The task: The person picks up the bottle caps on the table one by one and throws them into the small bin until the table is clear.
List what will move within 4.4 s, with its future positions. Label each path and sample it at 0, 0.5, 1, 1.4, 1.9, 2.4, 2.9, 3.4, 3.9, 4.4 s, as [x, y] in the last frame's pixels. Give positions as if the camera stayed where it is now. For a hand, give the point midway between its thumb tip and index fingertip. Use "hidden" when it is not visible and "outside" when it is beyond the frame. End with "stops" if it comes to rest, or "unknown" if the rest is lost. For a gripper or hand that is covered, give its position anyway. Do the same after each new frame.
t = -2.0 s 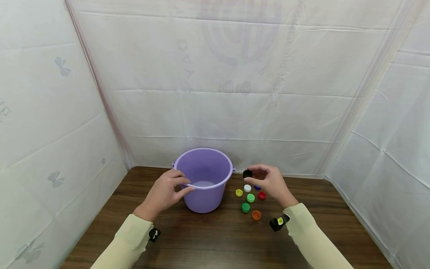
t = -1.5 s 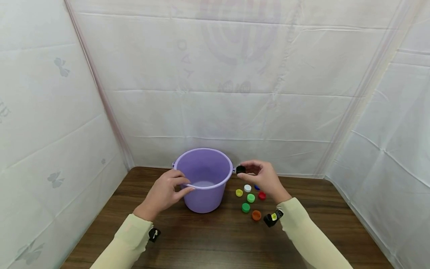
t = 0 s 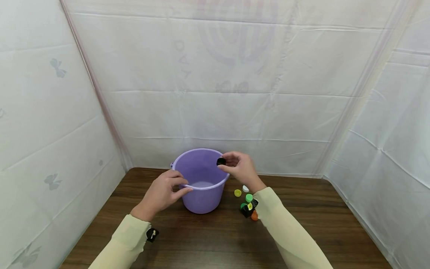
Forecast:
black bottle cap: [221, 162] [220, 162] [221, 162] [221, 163] [221, 163] [195, 185] hidden hidden hidden hidden
right hand: [214, 163] [213, 164] [214, 164] [214, 165] [213, 164] [212, 162] [219, 164] [230, 174] [237, 187] [241, 201]

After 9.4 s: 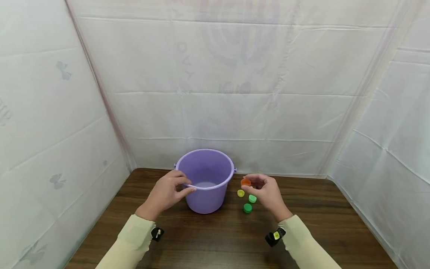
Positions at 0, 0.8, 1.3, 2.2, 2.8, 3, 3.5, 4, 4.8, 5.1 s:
orange bottle cap: [246, 182] [239, 173] [232, 169] [224, 165] [222, 163] [221, 163] [220, 163] hidden hidden hidden
right hand: [239, 184] [231, 175] [223, 170] [215, 166] [213, 164] [212, 164] [212, 164] [213, 162] [222, 164] [227, 167]

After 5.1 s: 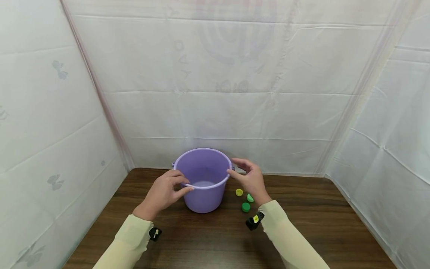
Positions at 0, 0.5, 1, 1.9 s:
right hand: [225, 166] [231, 174] [234, 185] unknown

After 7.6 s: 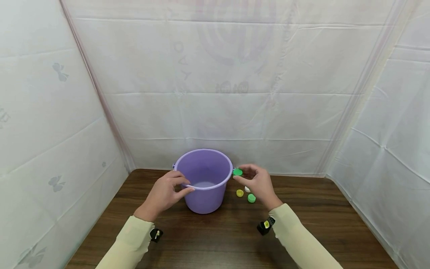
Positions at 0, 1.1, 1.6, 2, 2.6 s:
dark green bottle cap: [237, 173] [224, 159] [221, 158] [220, 158] hidden
right hand: [230, 174] [216, 160] [213, 158] [213, 159] [211, 154]

